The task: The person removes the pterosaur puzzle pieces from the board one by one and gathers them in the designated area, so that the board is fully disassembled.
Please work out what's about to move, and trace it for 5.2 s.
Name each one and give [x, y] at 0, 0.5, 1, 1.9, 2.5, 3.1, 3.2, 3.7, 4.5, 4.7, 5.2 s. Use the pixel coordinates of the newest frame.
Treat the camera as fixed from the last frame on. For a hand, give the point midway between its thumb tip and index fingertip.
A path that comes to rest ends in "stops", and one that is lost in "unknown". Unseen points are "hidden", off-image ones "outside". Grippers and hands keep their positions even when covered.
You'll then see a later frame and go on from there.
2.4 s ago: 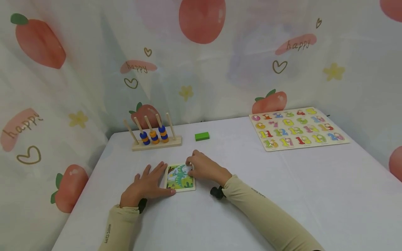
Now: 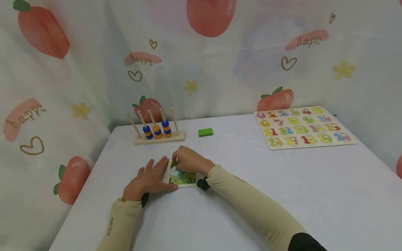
brown, green and white jigsaw piece: [175, 164] [175, 164] [175, 164] [173, 163] [173, 163] [186, 159] [189, 160] [199, 157] [228, 153] [236, 151] [255, 146]
right hand: [182, 165] [181, 166] [182, 165] [181, 162] [182, 160] [194, 155] [197, 155] [208, 154] [236, 149] [243, 147] [262, 141]

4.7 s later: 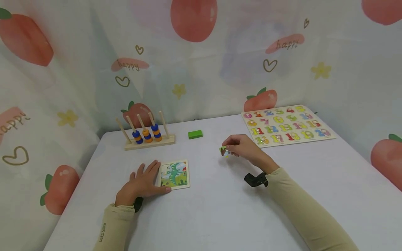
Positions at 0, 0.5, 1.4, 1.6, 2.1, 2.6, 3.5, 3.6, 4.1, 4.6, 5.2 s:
brown, green and white jigsaw piece: [225, 151] [242, 145] [272, 145] [277, 148] stops
right hand: [231, 147] [249, 140] [280, 139] [284, 142] [285, 145] [285, 145] [261, 138] [257, 139] [231, 144] [205, 151] [187, 157]

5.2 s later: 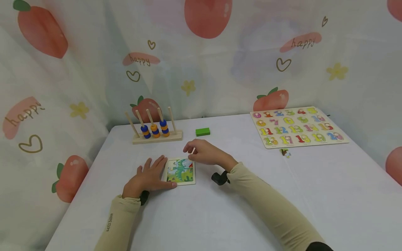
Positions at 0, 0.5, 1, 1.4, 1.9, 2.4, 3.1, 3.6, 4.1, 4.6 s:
right hand: [194, 154] [189, 160] [186, 164] [185, 165] [185, 165] [186, 165] [187, 165] [187, 162] stops

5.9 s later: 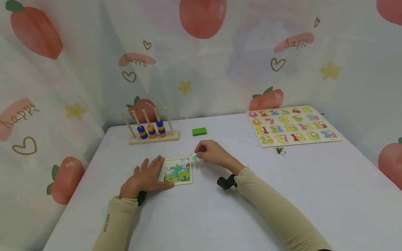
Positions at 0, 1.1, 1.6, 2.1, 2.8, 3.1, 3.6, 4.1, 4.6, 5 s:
teal and white jigsaw piece: [193, 158] [235, 149] [248, 144] [265, 139] [287, 138] [292, 142] [294, 148] stops
right hand: [204, 154] [243, 146] [256, 139] [273, 133] [295, 133] [301, 138] [305, 143] [306, 145] [306, 144] [293, 138]

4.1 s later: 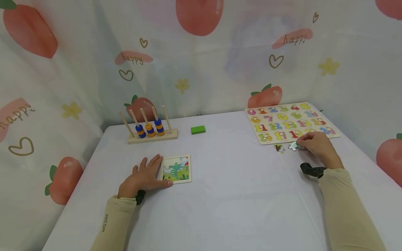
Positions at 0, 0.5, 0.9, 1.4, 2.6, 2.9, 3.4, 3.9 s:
right hand: [305, 142] [304, 141] [292, 136] [269, 137] [218, 147] [210, 150] [195, 157] [186, 162]

